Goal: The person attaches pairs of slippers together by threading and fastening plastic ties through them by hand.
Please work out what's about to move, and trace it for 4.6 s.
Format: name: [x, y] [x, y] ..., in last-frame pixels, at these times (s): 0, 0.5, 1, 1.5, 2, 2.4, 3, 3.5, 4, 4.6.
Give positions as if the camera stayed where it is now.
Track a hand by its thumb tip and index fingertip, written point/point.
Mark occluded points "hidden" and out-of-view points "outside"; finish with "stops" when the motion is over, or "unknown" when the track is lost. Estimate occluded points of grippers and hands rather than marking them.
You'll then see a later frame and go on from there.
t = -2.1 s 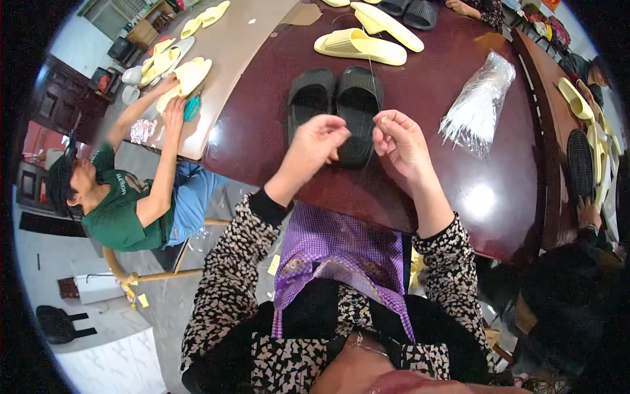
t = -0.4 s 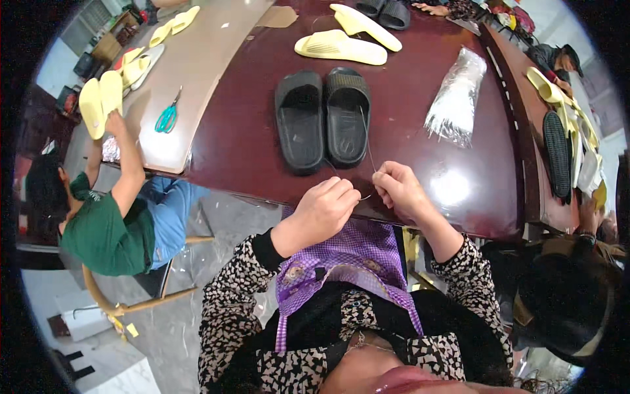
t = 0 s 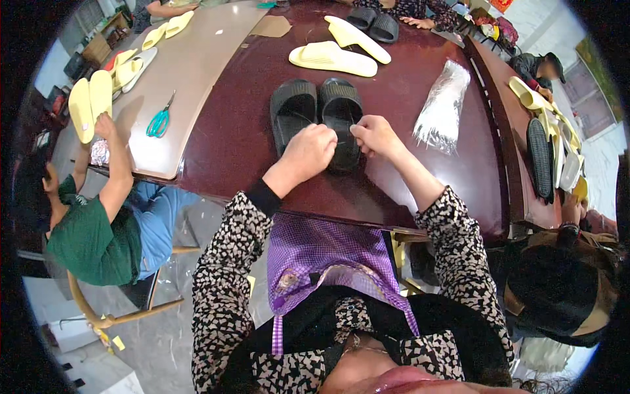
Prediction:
pair of black slippers: [317, 118] [317, 118] [317, 118] [317, 118] [313, 127] [311, 154] [308, 168] stops
thin plastic tie: [345, 132] [346, 103] [326, 116] [280, 81] [292, 78] [293, 95] [298, 95] [293, 101] stops
left hand: [333, 144]/[332, 143] [316, 120]/[313, 121] [313, 121]/[313, 120] [310, 124]/[312, 120] [311, 115]/[313, 110] [285, 99]/[287, 92] [289, 101]/[293, 102] stops
right hand: [353, 127]/[357, 136] [369, 90]/[373, 101] [349, 76]/[354, 77] [292, 85]/[293, 85] [294, 78]/[294, 78] [298, 91]/[298, 94] [307, 99]/[306, 101] [301, 108]/[301, 109] stops

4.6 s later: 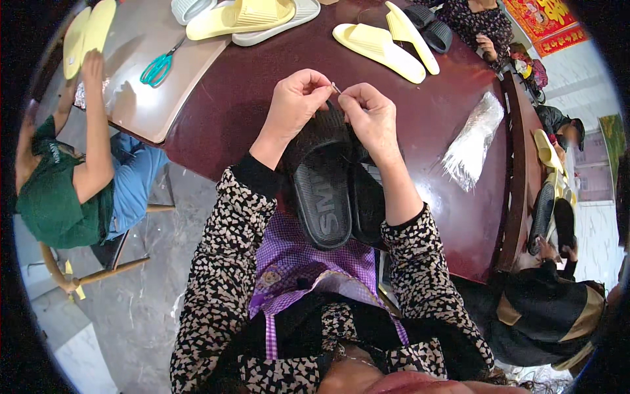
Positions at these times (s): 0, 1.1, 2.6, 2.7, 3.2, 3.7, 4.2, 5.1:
pair of black slippers: [333, 179] [335, 178] [388, 164] [417, 165] [540, 202] [537, 208] [537, 208] hidden
thin plastic tie: [336, 89] [334, 95] [371, 102] [403, 107] hidden hidden hidden hidden
left hand: [330, 88]/[331, 88] [327, 90]/[332, 90] [282, 72]/[283, 66] [285, 74]/[287, 69] [300, 80]/[303, 75] [296, 80]/[299, 77] [301, 81]/[304, 77] unknown
right hand: [343, 97]/[343, 100] [341, 98]/[343, 97] [387, 149]/[393, 156] [419, 155]/[423, 161] [553, 195]/[551, 199] [460, 144]/[459, 143] [443, 129]/[443, 128] [437, 128]/[436, 128]

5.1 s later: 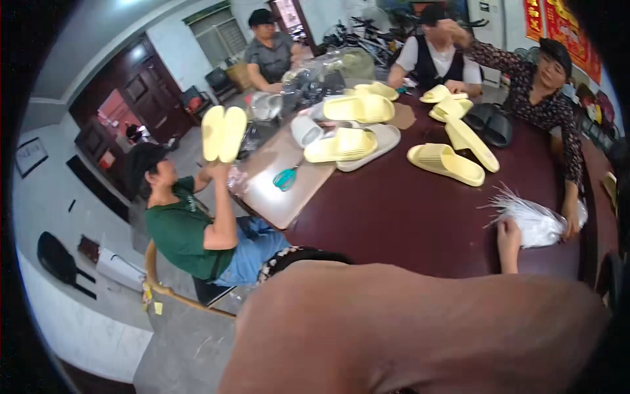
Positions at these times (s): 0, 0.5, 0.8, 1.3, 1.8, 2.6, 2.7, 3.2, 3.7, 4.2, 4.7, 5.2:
thin plastic tie: hidden hidden hidden hidden hidden hidden hidden [498, 237] [484, 255] [482, 262] [485, 255] [447, 269]
left hand: [192, 221]/[239, 209] [49, 255]/[65, 227] [70, 289]/[82, 274] [243, 257]/[312, 253] [301, 258]/[362, 258] [417, 257]/[425, 253] [435, 264]/[442, 259] [486, 249]/[492, 240] [481, 244]/[484, 242] [488, 247]/[480, 243] [485, 248]/[481, 247] [443, 274]/[442, 275]
right hand: [501, 220]/[501, 219] [497, 220]/[497, 218] [491, 226]/[490, 224] [532, 225]/[531, 222] [512, 225]/[508, 213] [518, 238]/[518, 232] [517, 240]/[518, 235] [489, 254]/[489, 249] [513, 239]/[514, 233] [518, 238]/[518, 233] [514, 247]/[518, 229] unknown

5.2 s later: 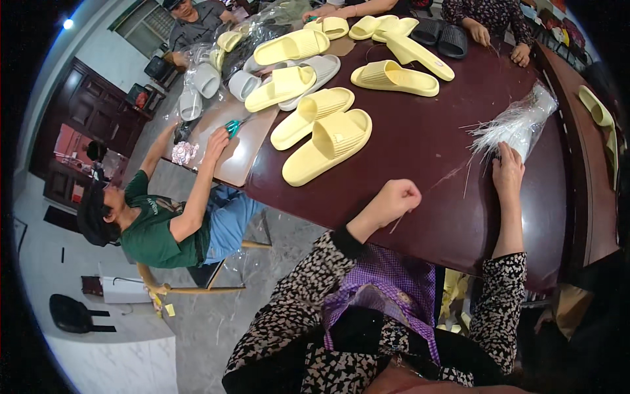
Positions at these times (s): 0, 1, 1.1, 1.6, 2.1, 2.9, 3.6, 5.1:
pair of yellow slippers: [321, 135] [321, 135] [321, 135] [320, 134] [326, 136] [404, 201] stops
thin plastic tie: [423, 193] [377, 203] [374, 201] [449, 197] [487, 217] [428, 196] [408, 254] [424, 182]
left hand: [420, 200]/[419, 200] [368, 209]/[368, 208] [362, 206]/[362, 204] [311, 145]/[301, 129] [324, 133]/[318, 124] [419, 201]/[422, 200] [385, 249]/[388, 244] [389, 197]/[390, 194]

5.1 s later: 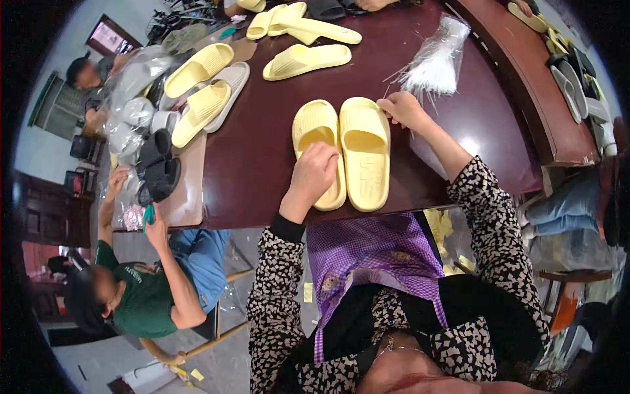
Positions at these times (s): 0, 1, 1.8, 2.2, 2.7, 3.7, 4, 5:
pair of yellow slippers: [342, 154] [342, 154] [342, 154] [342, 154] [374, 191] [376, 202] [374, 201] [368, 202]
thin plastic tie: [359, 133] [324, 106] [313, 115] [327, 101] [336, 112] [348, 121] [343, 123] [353, 121]
left hand: [334, 157]/[334, 154] [363, 157]/[360, 154] [364, 157]/[362, 155] [369, 160]/[364, 153] [334, 118]/[333, 104] [342, 120]/[346, 121] [336, 121]/[342, 122] [345, 122]/[349, 123]
right hand: [382, 103]/[387, 111] [329, 106]/[328, 108] [323, 113]/[324, 119] [335, 92]/[331, 97] [352, 103]/[342, 105] [354, 124]/[352, 123] [352, 127]/[351, 128] [363, 123]/[358, 120]

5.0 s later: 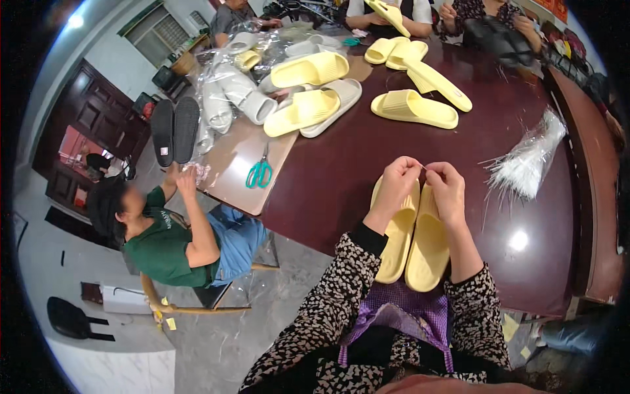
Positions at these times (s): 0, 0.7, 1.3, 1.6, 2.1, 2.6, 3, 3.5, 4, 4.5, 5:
pair of yellow slippers: [411, 234] [407, 231] [406, 230] [407, 230] [411, 233] [408, 225] [409, 215] [418, 207] [474, 217] [609, 217] [602, 220]
thin plastic tie: [423, 167] [429, 169] [428, 167] [429, 160] [417, 159] [400, 162] [394, 157] [406, 148] [414, 154] hidden hidden
left hand: [418, 166]/[421, 168] [423, 168]/[425, 171] [423, 168]/[424, 172] [425, 162]/[426, 166] [402, 148]/[403, 149] [369, 166]/[369, 164] [374, 169]/[374, 166] [371, 172]/[371, 168] [350, 171]/[352, 166] stops
right hand: [430, 172]/[428, 168] [433, 171]/[430, 170] [431, 168]/[428, 169] [431, 164]/[429, 160] [452, 206]/[450, 200] [431, 215]/[436, 211] [419, 197]/[434, 196] [431, 188]/[437, 187] [473, 204]/[475, 199] [615, 202]/[616, 197] [500, 183]/[494, 167]

